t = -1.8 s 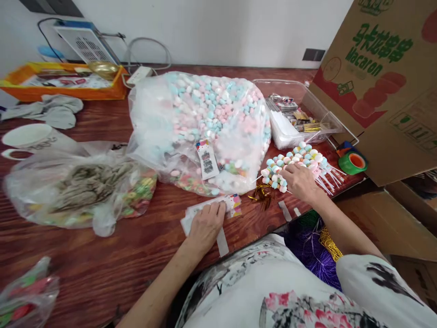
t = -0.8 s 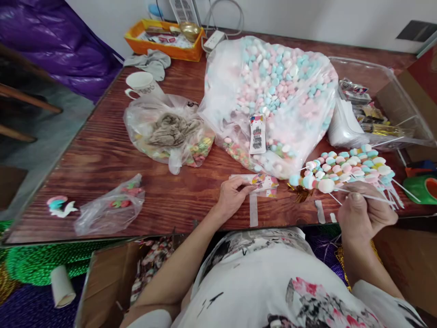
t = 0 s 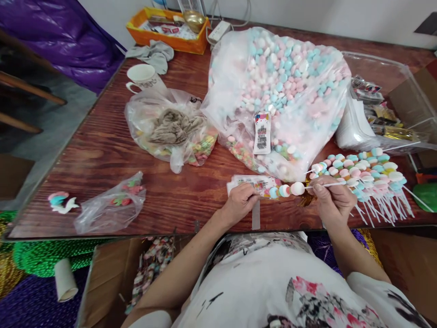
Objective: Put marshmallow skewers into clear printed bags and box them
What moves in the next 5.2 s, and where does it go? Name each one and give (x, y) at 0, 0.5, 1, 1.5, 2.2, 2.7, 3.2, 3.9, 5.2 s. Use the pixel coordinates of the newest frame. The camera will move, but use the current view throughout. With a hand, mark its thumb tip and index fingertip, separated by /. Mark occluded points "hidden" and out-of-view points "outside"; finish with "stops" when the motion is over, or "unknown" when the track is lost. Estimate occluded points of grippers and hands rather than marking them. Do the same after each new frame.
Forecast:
pastel marshmallow skewer: (285, 190) (278, 196) (274, 195) (273, 204) (271, 210) (271, 209) (262, 208) (259, 208) (266, 216)
clear printed candy bag: (254, 189) (254, 194) (256, 203) (258, 209) (260, 213) (265, 215) (260, 214) (254, 214) (260, 225)
left hand: (260, 195)/(258, 199) (264, 202)/(262, 202) (270, 211)/(267, 196) (274, 220)/(270, 211) (282, 230)/(280, 212) (285, 234)/(282, 211) unknown
right hand: (315, 186)/(313, 188) (306, 187)/(303, 191) (305, 181)/(302, 184) (301, 195)/(298, 198) (286, 197)/(289, 203) (280, 188)/(289, 200) (270, 189)/(274, 195) (271, 192)/(275, 196) (278, 193)/(283, 190)

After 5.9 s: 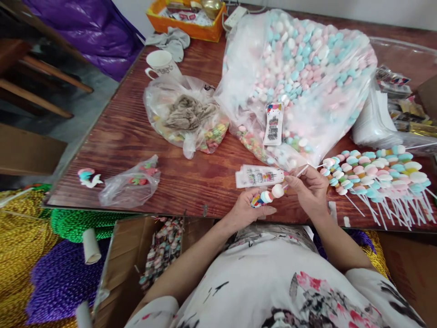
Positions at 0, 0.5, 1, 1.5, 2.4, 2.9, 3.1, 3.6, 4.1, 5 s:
pastel marshmallow skewer: (268, 196) (270, 206) (264, 209) (267, 204) (273, 206) (272, 212) (270, 210) (268, 212) (271, 212) (270, 207)
clear printed candy bag: (257, 201) (263, 210) (260, 212) (262, 212) (264, 209) (268, 215) (266, 214) (266, 215) (270, 214) (267, 211)
left hand: (279, 213)/(273, 200) (282, 226)/(276, 214) (282, 225)/(271, 216) (278, 232)/(277, 204) (284, 223)/(278, 212) (291, 227)/(287, 215) (288, 224)/(283, 211) (284, 221)/(275, 211) (280, 226)/(282, 204) (282, 218)/(275, 206)
right hand: (286, 178)/(291, 183) (281, 186)/(287, 188) (271, 193)/(276, 196) (278, 188)/(279, 190) (286, 190)/(289, 195) (277, 195)/(284, 202) (275, 196)/(281, 203) (277, 203)/(276, 204) (280, 200)/(279, 205) (283, 189)/(291, 197)

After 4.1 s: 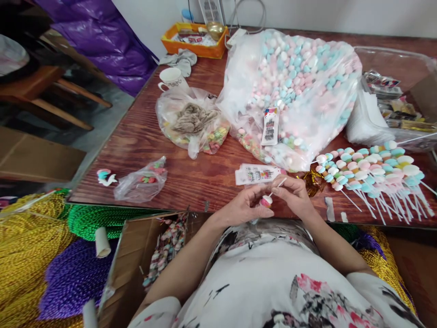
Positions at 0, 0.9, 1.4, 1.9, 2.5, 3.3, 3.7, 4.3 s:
pastel marshmallow skewer: (266, 202) (266, 200) (264, 203) (260, 193) (249, 209) (249, 211) (249, 211) (257, 201)
clear printed candy bag: (264, 204) (263, 203) (260, 213) (257, 199) (245, 218) (246, 215) (247, 214) (255, 203)
left hand: (274, 215)/(277, 196) (278, 211)/(272, 201) (275, 208)/(276, 198) (262, 186)/(263, 187) (259, 193)/(259, 203) (259, 210)/(254, 220) (259, 203)/(254, 212) (268, 199)/(269, 206)
right hand: (272, 190)/(273, 195) (276, 180)/(283, 188) (268, 191)/(273, 196) (272, 189)/(268, 182) (262, 194)/(259, 196) (262, 204)/(262, 208) (265, 205)/(260, 203) (312, 167)/(310, 167)

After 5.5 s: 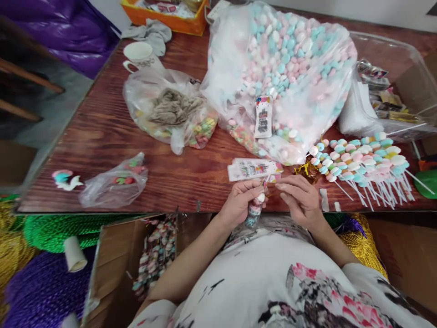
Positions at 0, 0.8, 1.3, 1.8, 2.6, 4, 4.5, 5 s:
pastel marshmallow skewer: (257, 205) (249, 198) (255, 198) (256, 198) (259, 200) (244, 224) (246, 179) (234, 184)
clear printed candy bag: (254, 213) (247, 205) (254, 201) (254, 200) (258, 203) (244, 224) (246, 180) (234, 186)
gold twist tie: (274, 185) (272, 184) (262, 189) (260, 187) (268, 191) (252, 224) (242, 165) (236, 176)
left hand: (267, 189)/(267, 192) (259, 184)/(259, 185) (266, 194)/(268, 197) (263, 191)/(262, 204) (266, 193)/(271, 197) (242, 228)/(248, 226) (260, 214)/(258, 213) (251, 193)/(252, 173)
right hand: (280, 196)/(272, 191) (283, 188)/(277, 184) (273, 192)/(259, 187) (272, 196)/(257, 188) (266, 198)/(268, 193) (256, 221)/(258, 224) (251, 173)/(247, 179) (246, 178)/(245, 184)

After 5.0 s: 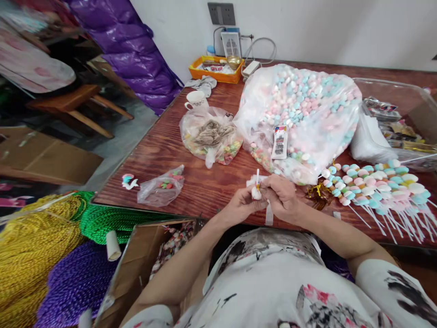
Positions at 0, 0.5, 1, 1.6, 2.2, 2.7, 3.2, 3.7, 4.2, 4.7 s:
pastel marshmallow skewer: (256, 193) (242, 211) hidden hidden hidden hidden hidden hidden hidden hidden
clear printed candy bag: (256, 194) (241, 211) hidden hidden hidden hidden hidden hidden hidden hidden
gold twist tie: (258, 186) (250, 217) hidden hidden hidden hidden hidden hidden hidden hidden
pastel marshmallow skewer: hidden hidden hidden hidden hidden (384, 191) (319, 204) (321, 178) (317, 182) (311, 182)
left hand: (269, 203)/(271, 187) (240, 209)/(245, 206) (216, 219)/(219, 210) (275, 186)/(275, 189) (281, 180)/(279, 182) (276, 183)/(278, 185) (274, 188)/(275, 191) (273, 190)/(278, 186) (273, 192)/(274, 197) (273, 190)/(271, 194)
right hand: (267, 187)/(265, 193) (254, 222)/(255, 220) (286, 208)/(286, 213) (426, 182)/(414, 181) (414, 154)/(410, 157) (402, 192)/(403, 192) (327, 206)/(324, 209) (359, 177)/(360, 176) (348, 180)/(348, 181) (342, 179)/(342, 181)

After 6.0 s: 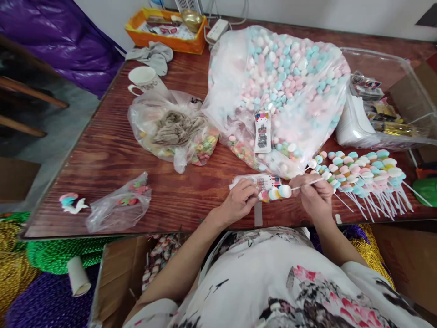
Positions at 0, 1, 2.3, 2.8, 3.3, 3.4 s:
pastel marshmallow skewer: (277, 193) (268, 189) (262, 191) (248, 187) (249, 193) (251, 192)
clear printed candy bag: (254, 193) (262, 195) (259, 197) (237, 193) (238, 199) (240, 199)
left hand: (258, 196)/(257, 200) (272, 205)/(269, 176) (276, 208)/(262, 167) (244, 211)/(231, 172) (240, 200)/(236, 201) (244, 199)/(237, 201)
right hand: (305, 187)/(303, 186) (278, 172)/(285, 181) (269, 176)/(270, 179) (270, 177)/(269, 176) (269, 187)/(268, 186) (270, 184)/(269, 183)

